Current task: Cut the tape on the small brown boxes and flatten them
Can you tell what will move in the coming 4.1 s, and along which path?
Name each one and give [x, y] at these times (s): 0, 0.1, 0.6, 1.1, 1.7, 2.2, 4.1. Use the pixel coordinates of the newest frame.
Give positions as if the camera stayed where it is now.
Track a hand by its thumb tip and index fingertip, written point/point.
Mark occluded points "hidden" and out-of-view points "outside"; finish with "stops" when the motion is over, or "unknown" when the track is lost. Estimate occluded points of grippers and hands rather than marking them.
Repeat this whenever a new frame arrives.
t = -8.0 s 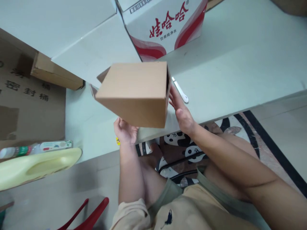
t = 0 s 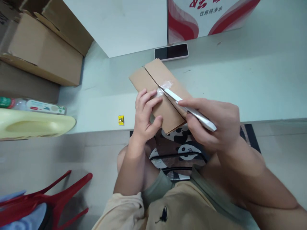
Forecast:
small brown cardboard box: [161, 95] [160, 95] [160, 94] [163, 95] [156, 87] [161, 81] [179, 133]
white utility knife: [188, 109] [188, 108] [185, 111] [223, 70] [197, 90] [196, 95] [196, 95]
left hand: [163, 120]/[163, 99] [162, 120]/[163, 99] [160, 117]/[161, 100] [153, 115]/[154, 101] [122, 96]/[132, 96] [120, 96]/[130, 94] unknown
right hand: [189, 115]/[177, 108] [187, 114]/[176, 109] [184, 113]/[174, 111] [219, 93]/[204, 88] [192, 104]/[190, 100] [182, 107]/[182, 92] [201, 100]/[200, 97]

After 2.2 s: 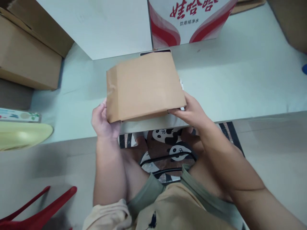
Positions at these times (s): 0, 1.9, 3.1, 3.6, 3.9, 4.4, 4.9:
small brown cardboard box: [145, 86] [163, 137] [151, 87] [252, 69] outside hidden hidden
right hand: [166, 111]/[167, 96] [182, 104]/[182, 100] [183, 93]/[181, 93] [255, 104]/[261, 104] [306, 49]/outside [215, 62]/[211, 66] [171, 81]/[169, 83]

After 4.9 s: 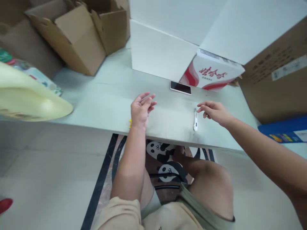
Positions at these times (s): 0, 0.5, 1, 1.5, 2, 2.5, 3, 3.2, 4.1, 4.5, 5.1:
small brown cardboard box: [72, 40] [72, 40] [90, 47] [163, 81] [180, 111] [183, 118] [172, 120] [174, 120] [176, 126] [175, 127] [154, 99]
left hand: [152, 95]/[149, 94] [117, 94]/[120, 94] [106, 92]/[110, 96] [112, 92]/[117, 95] [164, 92]/[157, 88] [189, 113]/[185, 96] [177, 116]/[172, 103] [177, 122]/[168, 107] [174, 117]/[164, 100] [171, 114]/[171, 109] [156, 101]/[156, 101]
right hand: [199, 107]/[196, 108] [117, 85]/[113, 80] [81, 53]/[88, 45] [179, 84]/[169, 78] [219, 118]/[210, 112] [228, 119]/[222, 112] [222, 117]/[210, 118] [224, 118]/[211, 122] [229, 129]/[212, 124] [222, 128]/[209, 128] [211, 126]/[198, 114]

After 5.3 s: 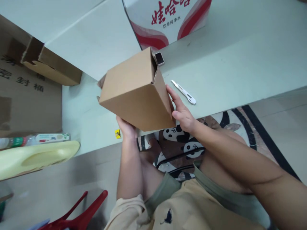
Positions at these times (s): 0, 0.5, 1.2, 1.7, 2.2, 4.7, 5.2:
small brown cardboard box: [137, 91] [142, 94] [143, 105] [142, 106] [142, 106] [144, 102] [144, 101]
white utility knife: [184, 93] [184, 93] [184, 93] [182, 92] [174, 90] [178, 141] [182, 140]
left hand: [120, 108]/[129, 105] [120, 110]/[132, 104] [136, 129]/[136, 109] [135, 127]/[140, 110] [140, 127]/[142, 110] [149, 128]/[148, 112] [147, 127]/[147, 112]
right hand: [172, 115]/[164, 89] [174, 110]/[162, 97] [164, 125]/[153, 109] [185, 101]/[184, 87] [180, 101]/[172, 98] [168, 147]/[177, 144] [171, 144]/[178, 146]

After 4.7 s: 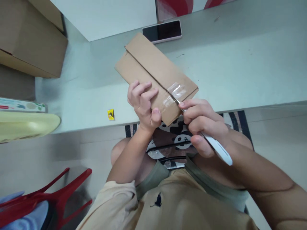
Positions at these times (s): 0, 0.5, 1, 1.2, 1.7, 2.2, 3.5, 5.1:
small brown cardboard box: [156, 78] [155, 76] [157, 76] [154, 76] [136, 75] [158, 62] [146, 78] outside
white utility knife: [206, 134] [214, 135] [205, 97] [203, 89] [192, 93] [200, 83] stops
left hand: [158, 112]/[158, 93] [156, 111]/[157, 92] [155, 112]/[156, 92] [152, 113]/[153, 93] [109, 93]/[117, 86] [133, 92]/[124, 75] [108, 85]/[115, 91] [94, 78]/[106, 81]
right hand: [186, 140]/[192, 136] [192, 137]/[195, 139] unknown

